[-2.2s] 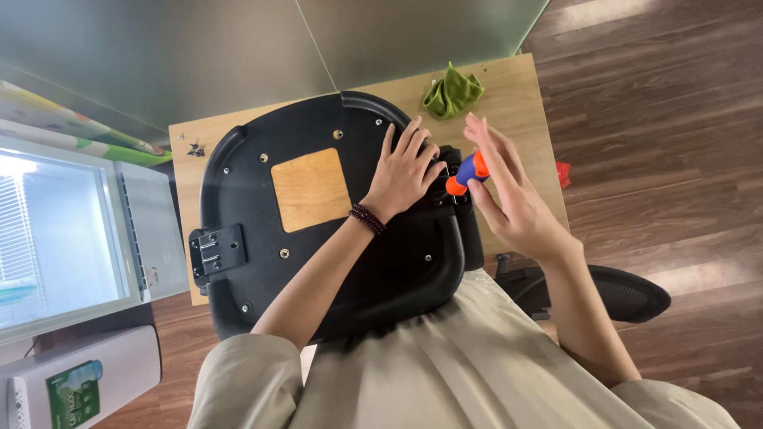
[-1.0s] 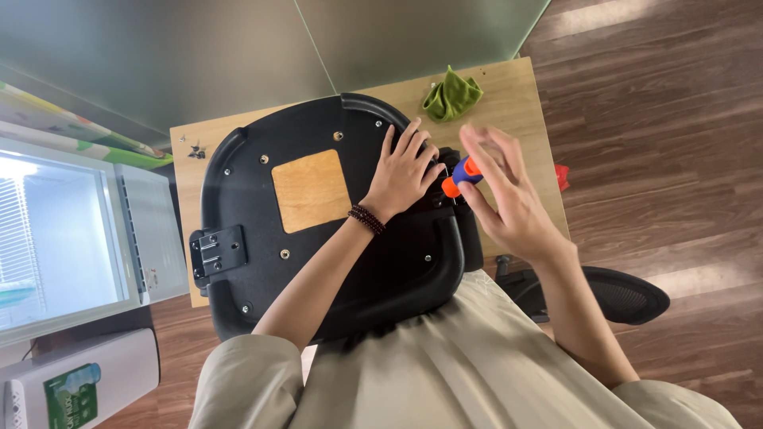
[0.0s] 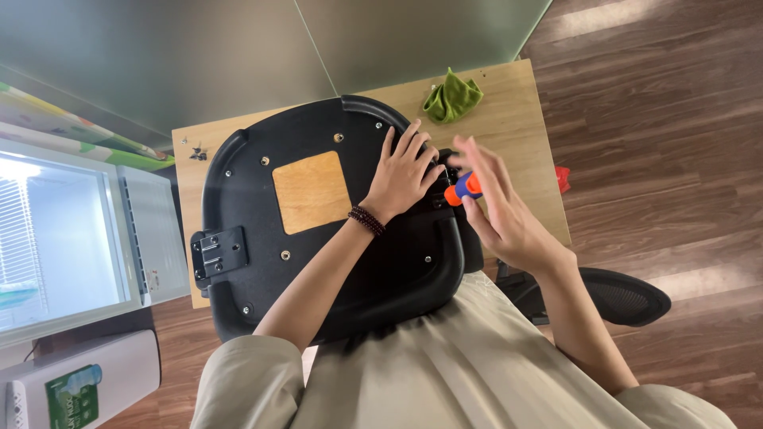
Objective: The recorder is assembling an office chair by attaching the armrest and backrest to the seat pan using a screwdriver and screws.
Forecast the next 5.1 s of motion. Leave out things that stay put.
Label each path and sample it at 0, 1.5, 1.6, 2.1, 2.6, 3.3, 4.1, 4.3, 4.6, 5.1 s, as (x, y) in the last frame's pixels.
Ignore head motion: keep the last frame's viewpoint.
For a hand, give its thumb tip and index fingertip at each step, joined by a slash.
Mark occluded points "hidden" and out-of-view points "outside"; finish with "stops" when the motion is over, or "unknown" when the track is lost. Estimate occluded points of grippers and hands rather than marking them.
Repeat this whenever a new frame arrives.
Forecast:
orange and blue screwdriver: (465, 188) (456, 176) (457, 180) (457, 178) (464, 183) (501, 222) (498, 243) (500, 245) (499, 242) (502, 210)
left hand: (441, 168)/(431, 156) (441, 168)/(431, 157) (441, 168)/(431, 156) (437, 165)/(432, 155) (404, 217)/(390, 173) (415, 228)/(403, 184) (419, 231)/(405, 186) (419, 232)/(404, 189) (420, 233)/(403, 188) (153, 224)/(135, 225)
right hand: (458, 195)/(466, 140) (454, 191)/(450, 140) (458, 196)/(451, 151) (456, 193)/(456, 154) (458, 192)/(462, 161) (478, 247)/(481, 189) (456, 237)/(480, 182) (459, 245)/(480, 183) (461, 245)/(481, 183) (487, 177)/(481, 159)

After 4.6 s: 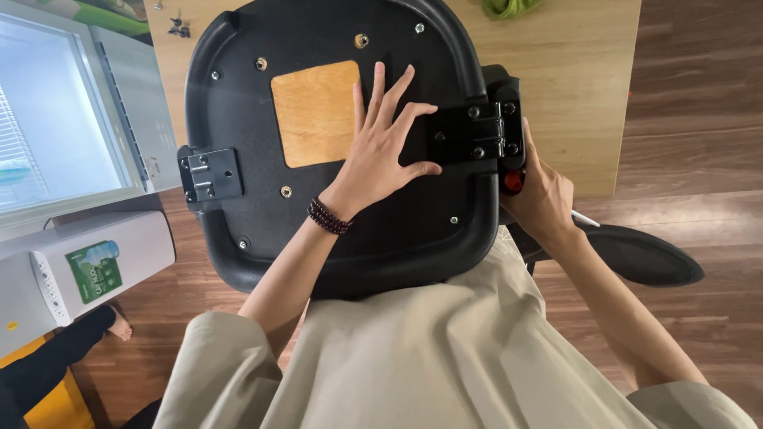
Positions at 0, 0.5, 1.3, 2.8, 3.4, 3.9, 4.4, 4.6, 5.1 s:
orange and blue screwdriver: (533, 194) (547, 156) (540, 138) (539, 144) (551, 146) (556, 142) (480, 118) (432, 102) (263, 148)
black chair seat pan with armrests: (337, 142) (337, 142) (342, 141) (346, 140) (342, 141) (347, 136) (301, 140) (280, 141) (297, 131)
left hand: (443, 171)/(432, 111) (130, 114)/(112, 112) (185, 102)/(206, 117) (191, 120)/(215, 135) (193, 120)/(212, 126) (199, 111)/(219, 113) (180, 149)/(185, 129) (183, 150)/(192, 134) (197, 138)/(215, 127)
right hand: (486, 189)/(531, 118) (541, 111)/(538, 84) (522, 92)/(498, 92) (519, 93)/(502, 98) (516, 117)/(523, 88) (520, 118)/(531, 81) unknown

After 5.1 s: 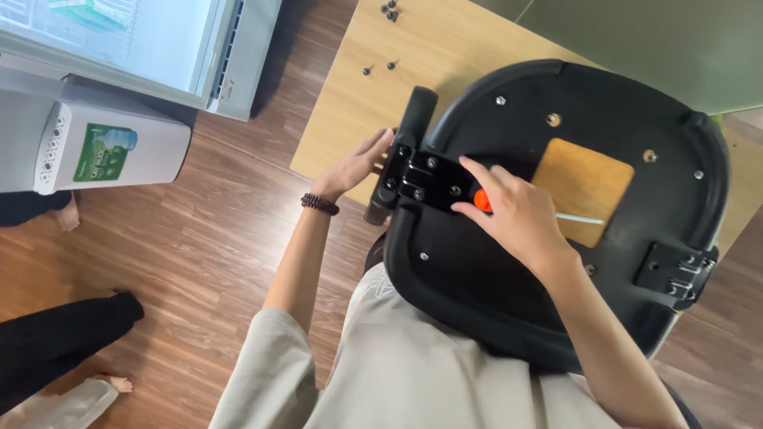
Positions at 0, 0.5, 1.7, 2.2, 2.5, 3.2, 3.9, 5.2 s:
orange and blue screwdriver: (507, 206) (521, 203) (532, 205) (540, 201) (540, 206) (541, 204) outside hidden
black chair seat pan with armrests: (560, 217) (562, 205) (563, 209) (577, 215) (579, 221) (582, 223) (574, 234) (582, 254)
small black screw: (391, 66) hidden (522, 174) (533, 179) (535, 187) (539, 196) hidden hidden
left hand: (388, 131)/(393, 124) (406, 71)/(407, 54) (411, 146)/(402, 121) (427, 149)/(442, 165) (438, 165)/(446, 170) (436, 169)/(443, 170) (434, 169)/(419, 126) (441, 174)/(452, 171)
right hand: (456, 209)/(465, 160) (468, 207)/(479, 156) (500, 186)/(507, 177) (507, 190)/(513, 176) (507, 195)/(516, 179) (506, 200)/(514, 176) outside unknown

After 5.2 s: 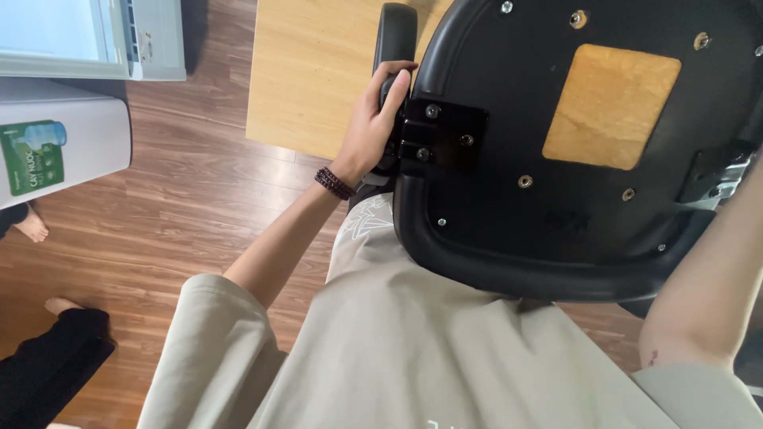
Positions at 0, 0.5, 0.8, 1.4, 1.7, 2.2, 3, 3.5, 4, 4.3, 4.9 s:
orange and blue screwdriver: hidden hidden hidden (538, 91) (538, 96) (544, 98) (539, 99) (536, 106) (540, 103) (541, 96) (541, 116)
black chair seat pan with armrests: (584, 137) (588, 124) (591, 110) (586, 105) stops
left hand: (403, 76)/(415, 70) (386, 63)/(413, 73) (430, 105)/(402, 45) (432, 119)/(389, 31) (432, 118)/(391, 33) (431, 118)/(392, 34) (434, 116)/(395, 36) (435, 115)/(398, 36) (435, 116)/(398, 35) (435, 116)/(398, 35) (450, 129)/(476, 102)

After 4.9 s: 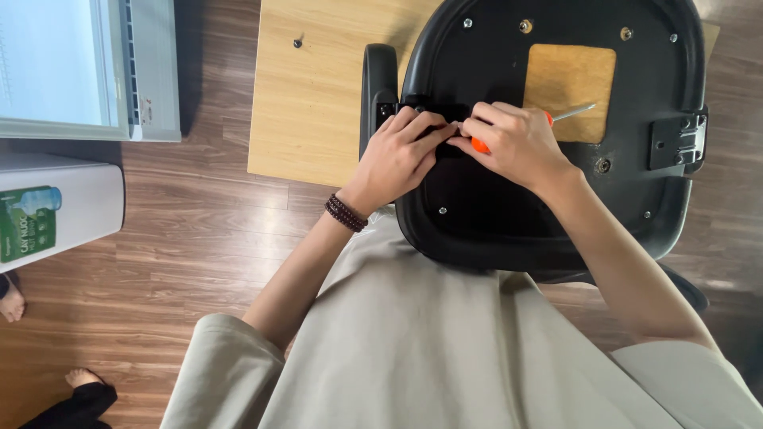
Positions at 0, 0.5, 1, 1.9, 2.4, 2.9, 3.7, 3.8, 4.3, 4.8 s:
orange and blue screwdriver: (510, 132) (550, 126) (571, 118) (529, 109) (483, 117) (467, 110) (484, 122) (483, 126) (486, 129) (494, 133)
left hand: (434, 151)/(453, 125) (462, 136)/(459, 129) (457, 137)/(468, 123) (447, 144)/(451, 71) (457, 147)/(460, 86) (466, 145)/(458, 114) (461, 141)/(458, 123) (461, 141)/(458, 124) (461, 140)/(456, 130) (461, 140)/(466, 125)
right hand: (452, 142)/(469, 130) (491, 124)/(507, 108) (533, 100)/(540, 84) (534, 106)/(561, 81) (475, 124)/(468, 88) (468, 119)/(460, 71) (475, 133)/(510, 112) (474, 141)/(511, 122) (472, 150)/(511, 126) (472, 149)/(493, 120)

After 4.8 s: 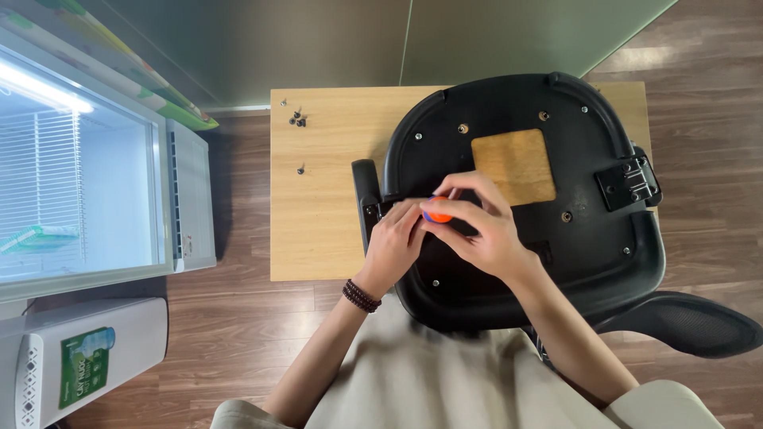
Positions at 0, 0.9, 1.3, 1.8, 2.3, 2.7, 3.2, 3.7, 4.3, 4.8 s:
orange and blue screwdriver: (435, 212) (440, 210) (436, 214) (447, 205) (445, 210) (450, 204) (439, 205) (441, 211) (433, 219) (430, 212)
left hand: (425, 220)/(425, 208) (430, 226)/(424, 217) (427, 225)/(426, 216) (430, 224)/(427, 219) (435, 226)/(432, 220) (433, 226)/(438, 222) (435, 228)/(430, 214) (433, 223)/(429, 217) (426, 225)/(426, 220) (428, 227)/(425, 223)
right hand: (425, 227)/(429, 204) (438, 222)/(441, 198) (433, 224)/(441, 198) (438, 215)/(469, 200) (439, 216)/(464, 200) (439, 213)/(449, 188) (428, 218)/(426, 183) (438, 221)/(435, 187) (435, 228)/(434, 192) (429, 227)/(433, 190)

